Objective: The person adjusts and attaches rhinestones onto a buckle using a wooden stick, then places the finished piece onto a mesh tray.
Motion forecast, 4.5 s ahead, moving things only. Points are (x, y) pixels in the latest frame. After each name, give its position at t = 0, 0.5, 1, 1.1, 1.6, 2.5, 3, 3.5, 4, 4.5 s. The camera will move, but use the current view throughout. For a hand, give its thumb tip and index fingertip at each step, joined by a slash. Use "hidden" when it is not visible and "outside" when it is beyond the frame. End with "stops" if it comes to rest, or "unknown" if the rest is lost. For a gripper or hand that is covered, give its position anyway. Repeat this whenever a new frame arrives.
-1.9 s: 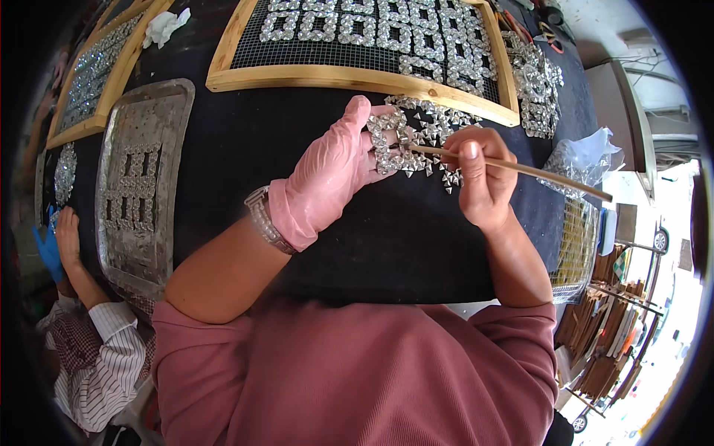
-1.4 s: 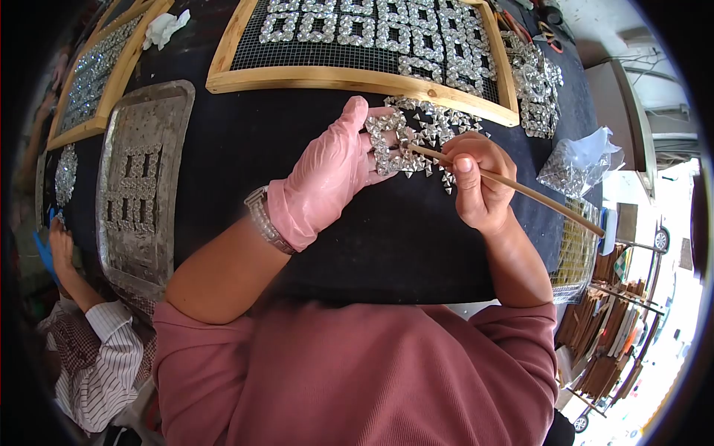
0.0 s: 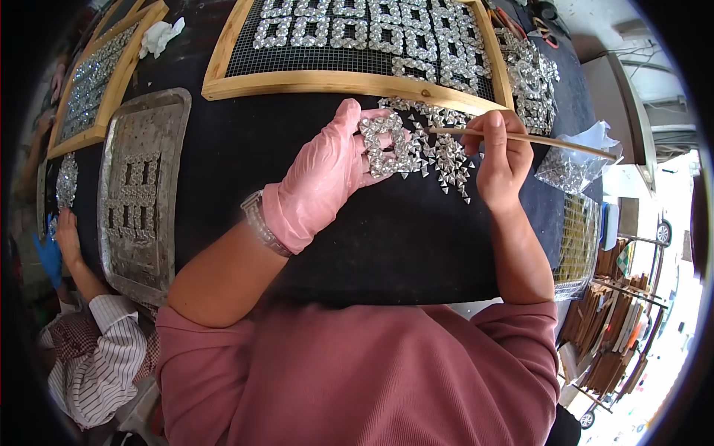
wooden stick: (524, 137) (507, 176) (506, 185) (504, 184) (510, 133) (516, 168) (515, 127) (502, 205) (488, 219) (489, 214)
right hand: (490, 115)/(474, 128) (426, 153)/(448, 152) (417, 165)/(454, 158) (420, 162)/(453, 156) (457, 118)/(459, 132) (461, 140)/(462, 145) (465, 110)/(464, 127) (433, 180)/(461, 167) (420, 203)/(452, 179) (424, 200)/(449, 176)

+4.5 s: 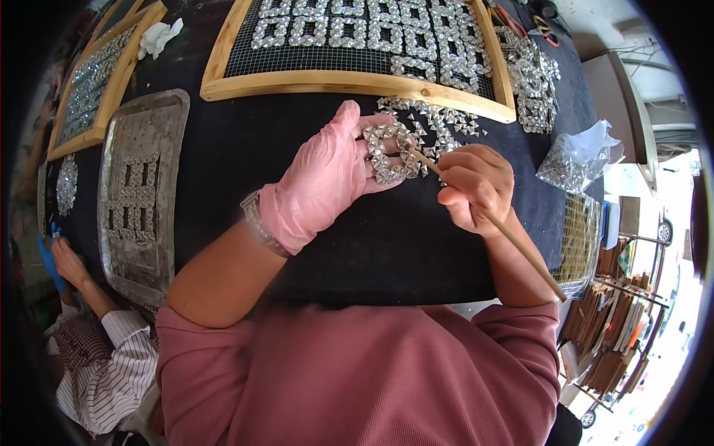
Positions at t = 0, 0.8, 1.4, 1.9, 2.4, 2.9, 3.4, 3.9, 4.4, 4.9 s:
rhinestone buckle: (392, 153) (390, 149) (393, 154) (393, 154) (393, 153) (388, 147) (396, 157) (396, 159) (398, 157) (377, 116)
wooden stick: (489, 215) (520, 139) (501, 202) (450, 236) (445, 177) (507, 134) (521, 166) (512, 181) (513, 188) (569, 140)
left hand: (348, 102)/(397, 123) (350, 101)/(397, 121) (354, 104)/(400, 123) (353, 109)/(400, 124) (353, 106)/(398, 123) (349, 100)/(394, 119) (364, 108)/(406, 129) (363, 110)/(406, 130) (359, 106)/(408, 128) (318, 60)/(379, 81)
right hand: (423, 200)/(449, 177) (475, 120)/(467, 137) (426, 176)/(453, 164) (391, 201)/(424, 181) (417, 184)/(451, 164) (455, 119)/(456, 136) (452, 140)/(460, 144) (428, 157)/(456, 154) (453, 160)/(470, 154) (564, 114)/(538, 121)

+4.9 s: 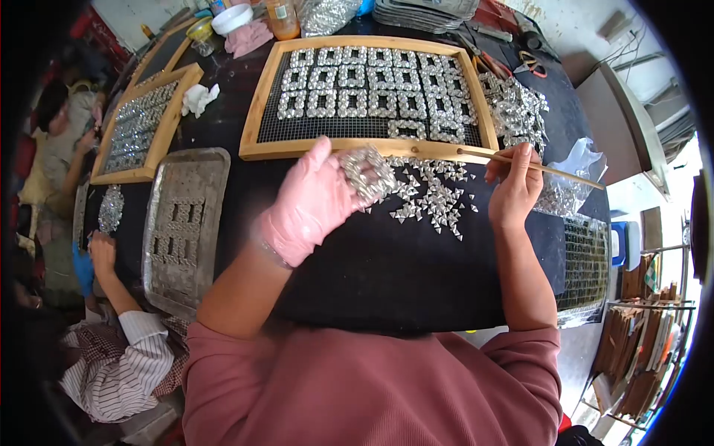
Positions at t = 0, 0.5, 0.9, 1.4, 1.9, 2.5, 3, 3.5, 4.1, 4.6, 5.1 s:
rhinestone buckle: (367, 174) (347, 105) (354, 124) (361, 130) (363, 129) (371, 126) stops
wooden stick: (533, 166) (529, 160) (528, 159) (526, 160) (527, 161) (528, 171) (525, 170) (534, 177) (517, 162) (517, 216) (517, 216)
left hand: (324, 135)/(369, 147) (354, 56)/(372, 91) (391, 90)/(383, 113) (393, 90)/(390, 114) (397, 85)/(394, 107) (275, 33)/(287, 27) (366, 112)/(362, 110) (361, 107)/(363, 109) (308, 136)/(330, 123) (351, 176)/(357, 157) (362, 181)/(365, 163)
right hand: (525, 144)/(504, 156) (525, 140)/(505, 155) (524, 139)/(502, 154) (523, 140)/(502, 155) (524, 141)/(504, 155) (514, 146)/(500, 146) (506, 146)/(494, 145) (518, 147)/(503, 145) (530, 199)/(532, 188) (546, 321)/(539, 318) (445, 320)/(447, 319)

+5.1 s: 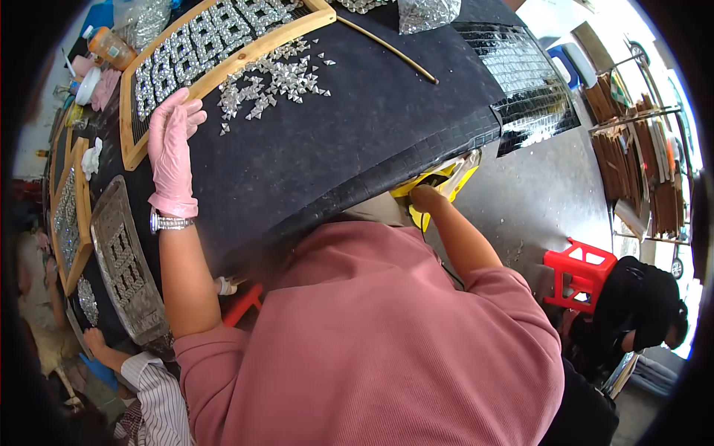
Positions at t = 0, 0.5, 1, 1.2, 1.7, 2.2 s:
black plastic cover: hidden hidden (415, 202) (430, 198) (411, 196) (148, 185)
left hand: (177, 105)/(185, 94) (181, 101)/(186, 92) (191, 103)/(195, 90) (189, 105)/(196, 90) (206, 112)/(209, 92) (190, 129)/(200, 104)
right hand: (416, 205)/(417, 203) (381, 198)/(384, 195) (415, 216)/(423, 206) (433, 227)/(450, 214) (457, 244)/(468, 215) (235, 224)/outside

